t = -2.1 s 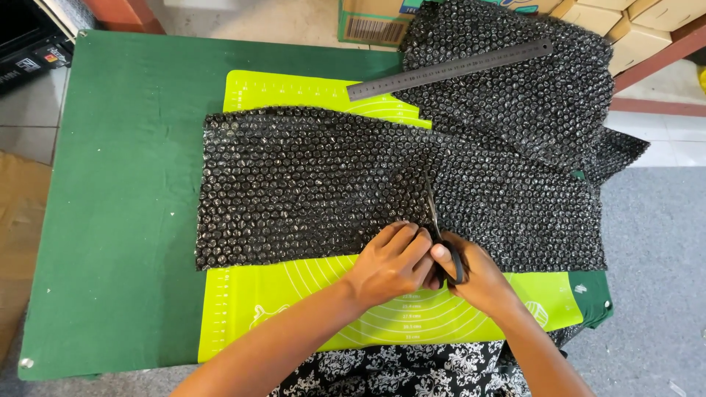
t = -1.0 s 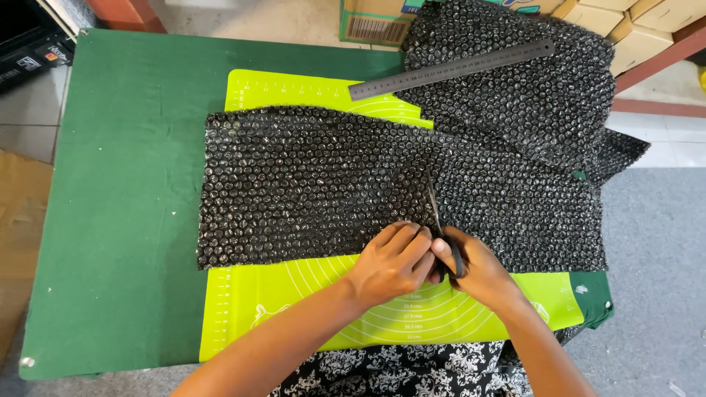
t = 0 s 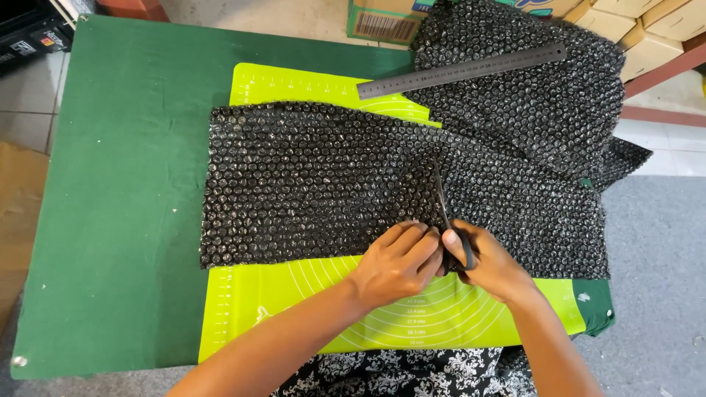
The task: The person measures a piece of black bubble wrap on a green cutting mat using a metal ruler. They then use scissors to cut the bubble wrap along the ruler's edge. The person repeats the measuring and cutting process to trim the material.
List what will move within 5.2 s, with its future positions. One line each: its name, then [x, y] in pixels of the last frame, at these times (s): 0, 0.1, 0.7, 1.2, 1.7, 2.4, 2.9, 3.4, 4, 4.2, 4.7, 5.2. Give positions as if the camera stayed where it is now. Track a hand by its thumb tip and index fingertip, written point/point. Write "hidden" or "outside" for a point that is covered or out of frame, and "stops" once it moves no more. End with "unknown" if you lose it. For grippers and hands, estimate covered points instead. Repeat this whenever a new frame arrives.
black-handled scissors: [449, 224] [449, 223] [449, 223] [448, 225] [447, 223] [449, 211] [449, 206] [447, 204] [447, 203] [448, 202] [451, 192] [450, 191]
left hand: [446, 253]/[435, 250] [444, 250]/[436, 248] [440, 244]/[436, 246] stops
right hand: [442, 229]/[442, 250] [441, 230]/[442, 250] [440, 230]/[443, 252] [438, 230]/[445, 252] [438, 231]/[444, 250] [438, 216]/[446, 237] [439, 211]/[443, 231] [436, 210]/[442, 229] [432, 210]/[438, 230] [437, 209]/[443, 228] [441, 197]/[447, 219] [438, 199]/[442, 218]

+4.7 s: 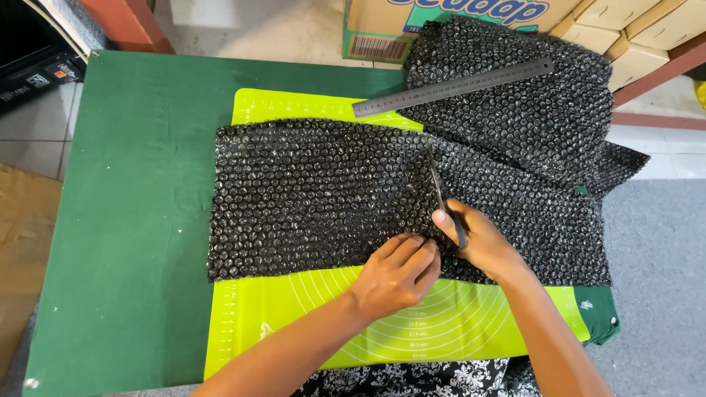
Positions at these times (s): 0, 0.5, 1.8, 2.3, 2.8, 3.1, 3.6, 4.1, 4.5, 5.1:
black-handled scissors: [445, 205] [444, 204] [442, 191] [441, 189] [472, 187] [496, 200] [496, 219] [506, 237] stops
black bubble wrap piece: [324, 197] [325, 197] [327, 195] [328, 194] [325, 194] [322, 194] [357, 208] [361, 210] [398, 182] [395, 247]
left hand: [434, 253]/[435, 257] [434, 253]/[434, 257] [431, 252]/[433, 262] [433, 252]/[432, 263] [422, 248]/[423, 254] [409, 247]/[421, 247] [452, 334]/[461, 329] [288, 227]/[237, 200] [297, 214]/[292, 212] [324, 272]/[300, 261]
right hand: [436, 210]/[442, 232] [433, 212]/[438, 230] [432, 194]/[438, 218] [431, 193]/[440, 218] [452, 206]/[455, 205] [502, 229]/[514, 209] [523, 235]/[517, 234] [449, 235]/[472, 230] [506, 218]/[515, 213] [511, 231]/[515, 231]

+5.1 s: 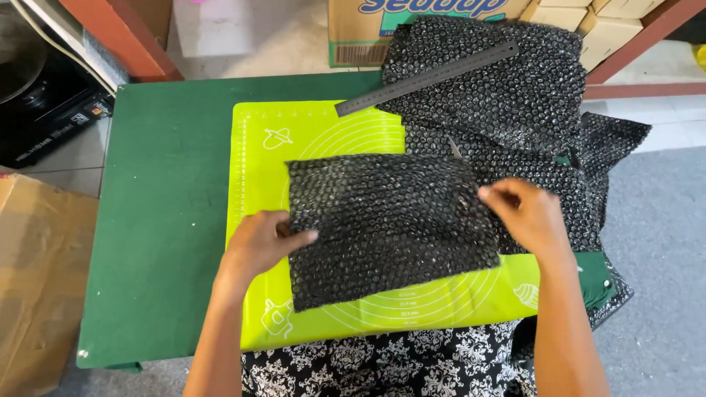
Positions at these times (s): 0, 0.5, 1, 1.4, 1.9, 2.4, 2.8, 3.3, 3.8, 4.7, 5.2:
metal ruler: [428, 78] [427, 82] [445, 104] [430, 165] [323, 210] [316, 181] [308, 187] [297, 190] [294, 195] [302, 190] [297, 187]
left hand: [314, 240]/[295, 235] [296, 165]/[290, 165] [299, 171]/[293, 143] [305, 174]/[312, 171] [294, 168]/[281, 152] [293, 169]/[286, 157] [299, 166]/[293, 155] [291, 169]/[285, 163] [282, 174]/[272, 165] [289, 174]/[275, 159] [280, 191]/[281, 179]
right hand: [481, 194]/[488, 195] [410, 95]/[401, 103] [411, 122]/[409, 117] [381, 191]/[375, 200] [334, 227]/[331, 238] [316, 233]/[315, 222] [311, 238]/[311, 226] [295, 254]/[309, 219] [307, 248]/[314, 206] [307, 224]/[309, 210] [303, 225]/[303, 213]

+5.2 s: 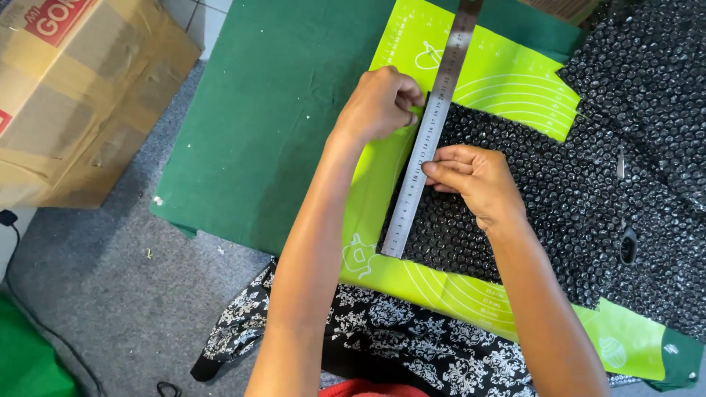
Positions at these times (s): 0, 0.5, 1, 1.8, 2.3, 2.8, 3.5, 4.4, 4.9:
metal ruler: [432, 126] [431, 130] [427, 135] stops
left hand: [410, 121]/[420, 109] [414, 126]/[417, 111] [397, 100]/[407, 102] [414, 128]/[412, 109] [417, 132]/[410, 111] [415, 131]/[410, 110] [413, 128]/[425, 94] stops
right hand: [426, 172]/[429, 157] [424, 173]/[428, 160] [423, 174]/[427, 162] [426, 176]/[429, 164] [430, 176]/[434, 165] [419, 184]/[437, 148] [396, 265]/[425, 161] stops

